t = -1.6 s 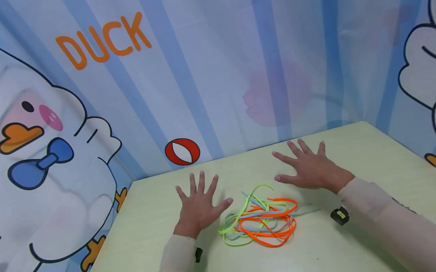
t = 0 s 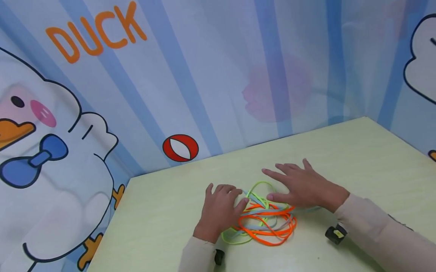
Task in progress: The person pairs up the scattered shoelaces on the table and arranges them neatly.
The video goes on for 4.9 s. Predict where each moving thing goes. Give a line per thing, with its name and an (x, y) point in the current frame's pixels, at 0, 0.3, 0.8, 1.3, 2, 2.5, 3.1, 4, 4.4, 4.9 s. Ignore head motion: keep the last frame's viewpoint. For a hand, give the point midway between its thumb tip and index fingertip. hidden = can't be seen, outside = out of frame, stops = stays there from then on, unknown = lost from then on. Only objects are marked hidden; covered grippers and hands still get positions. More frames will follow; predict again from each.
neon green shoelace: (249, 193) (249, 193) (249, 193) (254, 199) (258, 201) (268, 204) (266, 201) (245, 193) (240, 188) (232, 182)
left hand: (241, 192) (247, 191) (248, 192) (243, 200) (248, 206) (256, 202) (255, 194) (240, 185) (235, 181) (227, 175)
right hand: (261, 180) (263, 185) (265, 187) (265, 188) (267, 194) (263, 196) (268, 203) (267, 185) (269, 176) (270, 174)

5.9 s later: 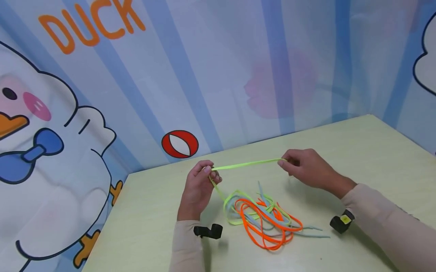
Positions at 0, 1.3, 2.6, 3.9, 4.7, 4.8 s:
neon green shoelace: (235, 165) (237, 159) (242, 159) (251, 163) (259, 169) (260, 170)
left hand: (212, 164) (185, 161) (184, 163) (185, 168) (190, 171) (189, 172)
right hand: (274, 164) (284, 156) (297, 149) (308, 151) (312, 154) (312, 155)

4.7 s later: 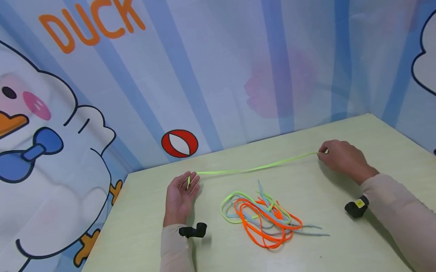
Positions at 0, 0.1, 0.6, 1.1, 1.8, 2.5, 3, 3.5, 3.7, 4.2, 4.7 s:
neon green shoelace: (236, 193) (236, 193) (236, 193) (236, 193) (236, 193) (236, 193) (243, 196) (253, 199) (256, 200) (255, 198) (248, 186)
left hand: (190, 171) (189, 171) (191, 172) (191, 170) (218, 172) (237, 188) (239, 193) (246, 197) (248, 197) (249, 194) (242, 184)
right hand: (312, 153) (311, 154) (315, 154) (309, 155) (288, 166) (272, 182) (266, 193) (259, 200) (257, 202) (259, 206) (262, 210)

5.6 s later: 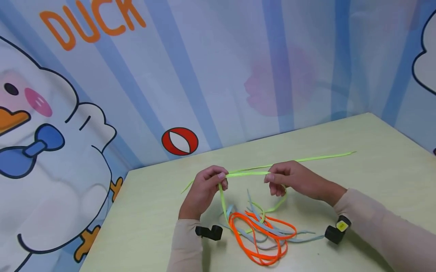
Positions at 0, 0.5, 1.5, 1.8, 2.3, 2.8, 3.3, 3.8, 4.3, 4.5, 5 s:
neon green shoelace: (244, 174) (243, 171) (248, 169) (248, 169) (248, 167) (250, 161) (250, 155) (251, 153) (252, 152) (253, 152) (256, 154)
left hand: (225, 172) (221, 171) (220, 177) (217, 176) (214, 176) (207, 170) (197, 162) (191, 159) (192, 160) (192, 162) (189, 163)
right hand: (263, 178) (270, 167) (279, 159) (279, 160) (282, 156) (287, 152) (290, 149) (293, 147) (297, 145) (300, 143) (302, 142)

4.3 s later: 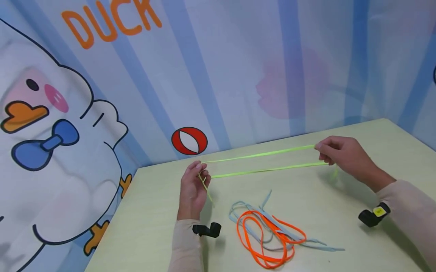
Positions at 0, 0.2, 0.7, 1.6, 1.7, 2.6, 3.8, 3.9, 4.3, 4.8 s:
neon green shoelace: (262, 154) (263, 155) (266, 156) (266, 156) (266, 157) (268, 161) (272, 169) (272, 169) (274, 168) (276, 167)
left hand: (201, 160) (201, 162) (198, 163) (193, 163) (193, 163) (192, 166) (193, 168) stops
right hand: (309, 149) (312, 147) (314, 146) (319, 146) (320, 145) (326, 147) (332, 148) (333, 149) (334, 150) (340, 151)

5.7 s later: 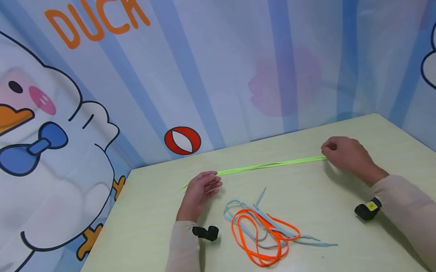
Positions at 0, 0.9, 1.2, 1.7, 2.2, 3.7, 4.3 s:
light blue shoelace: (236, 201) (236, 201) (242, 202) (249, 206) (251, 199) (262, 194) (265, 196)
left hand: (215, 171) (237, 192) (239, 198) (245, 200) (248, 194) (253, 189) (256, 190)
right hand: (315, 148) (297, 158) (296, 161) (291, 167) (279, 178) (264, 194) (264, 199)

